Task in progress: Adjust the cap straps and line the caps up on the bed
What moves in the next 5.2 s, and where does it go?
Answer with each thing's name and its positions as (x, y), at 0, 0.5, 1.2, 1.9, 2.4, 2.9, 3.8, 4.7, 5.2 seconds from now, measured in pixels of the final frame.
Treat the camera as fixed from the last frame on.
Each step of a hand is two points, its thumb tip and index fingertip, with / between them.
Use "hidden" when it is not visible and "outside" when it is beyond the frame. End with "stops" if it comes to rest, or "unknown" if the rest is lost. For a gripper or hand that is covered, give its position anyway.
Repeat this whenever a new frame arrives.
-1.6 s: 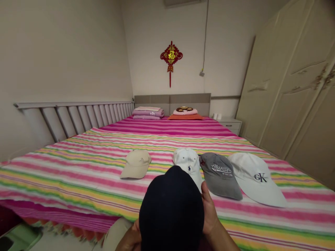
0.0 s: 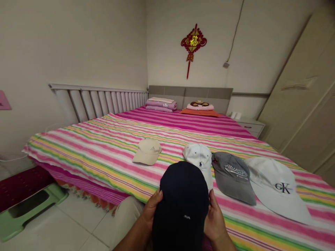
navy baseball cap: (182, 206) (176, 205) (172, 205) (167, 204) (168, 201) (165, 183) (167, 144) (170, 156) (170, 156)
beige baseball cap: (148, 151) (148, 151) (148, 151) (148, 151) (148, 151) (148, 151) (127, 152) (134, 150) (197, 191)
left hand: (165, 193)/(171, 188) (162, 209)/(170, 192) (157, 201)/(162, 189) (150, 188)/(157, 184) (153, 186)/(161, 183) (153, 169)/(165, 170) (129, 167)/(128, 170) (136, 178)/(135, 187) unknown
right hand: (206, 188)/(196, 190) (198, 188)/(197, 183) (194, 184)/(194, 183) (199, 179)/(198, 181) (194, 192)/(182, 190) (178, 209)/(173, 202) (170, 159)/(172, 159) (174, 176)/(172, 183) (231, 193)/(213, 188)

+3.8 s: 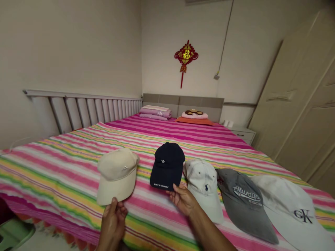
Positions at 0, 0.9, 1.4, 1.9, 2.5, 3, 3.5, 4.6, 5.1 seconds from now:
navy baseball cap: (167, 165) (172, 181) stops
beige baseball cap: (117, 174) (126, 178) (215, 242) outside outside outside outside outside outside
left hand: (119, 197)/(116, 203) (127, 223)/(125, 238) unknown
right hand: (172, 185)/(173, 183) (177, 208)/(175, 219) (262, 245)/(234, 234) outside outside outside outside outside outside

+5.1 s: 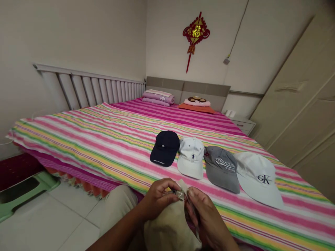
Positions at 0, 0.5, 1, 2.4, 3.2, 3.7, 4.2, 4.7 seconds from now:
beige baseball cap: (170, 227) (170, 228) (170, 228) (170, 229) (170, 229) (171, 232) (167, 234) (167, 237)
left hand: (179, 198)/(180, 192) (175, 190)/(177, 189) (176, 193)/(177, 189) (178, 196)/(178, 180) (177, 201)/(174, 174) (177, 200)/(173, 172) (178, 195)/(174, 197) (177, 205)/(176, 206)
right hand: (188, 189)/(187, 203) (189, 196)/(191, 210) (188, 197)/(189, 209) (183, 195)/(185, 205) (185, 197)/(185, 206) (184, 198)/(186, 209) (183, 200)/(185, 209) (183, 202)/(187, 211)

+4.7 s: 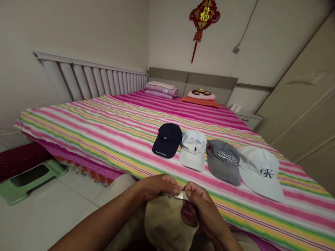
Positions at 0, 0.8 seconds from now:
beige baseball cap: (169, 221) (187, 197)
left hand: (179, 193)/(177, 194) (153, 161)/(167, 159)
right hand: (185, 190)/(188, 199) (217, 170)/(206, 169)

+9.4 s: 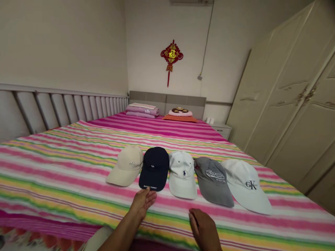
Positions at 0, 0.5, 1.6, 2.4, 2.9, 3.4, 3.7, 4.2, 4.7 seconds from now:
left hand: (151, 186)/(149, 189) (152, 187)/(150, 190) (155, 189)/(155, 192) (127, 182)/(124, 182) (128, 186)/(127, 186) (128, 187)/(128, 186) (129, 187)/(128, 186) (129, 187)/(129, 185) (128, 189)/(129, 188)
right hand: (191, 216)/(189, 213) (193, 195)/(193, 201) (189, 194)/(192, 196) (192, 202)/(194, 207) (192, 203)/(194, 208) (220, 198)/(221, 202) (215, 197)/(221, 199) (214, 199)/(218, 202) (254, 205)/(260, 209)

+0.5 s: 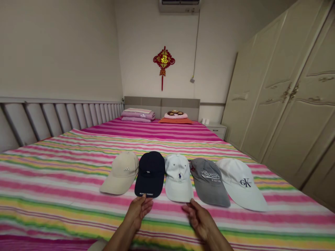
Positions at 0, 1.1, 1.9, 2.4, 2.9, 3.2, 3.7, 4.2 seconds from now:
left hand: (147, 193)/(146, 196) (151, 195)/(150, 199) (122, 190)/(119, 190) (123, 195)/(122, 194) (123, 195)/(122, 194) (124, 195)/(123, 194) (124, 195)/(124, 193) (123, 198)/(124, 196)
right hand: (189, 198)/(189, 205) (185, 198)/(188, 199) (188, 206)/(190, 211) (188, 206)/(190, 211) (215, 200)/(217, 203) (211, 198)/(217, 200) (210, 200)/(214, 203) (250, 204)/(255, 207)

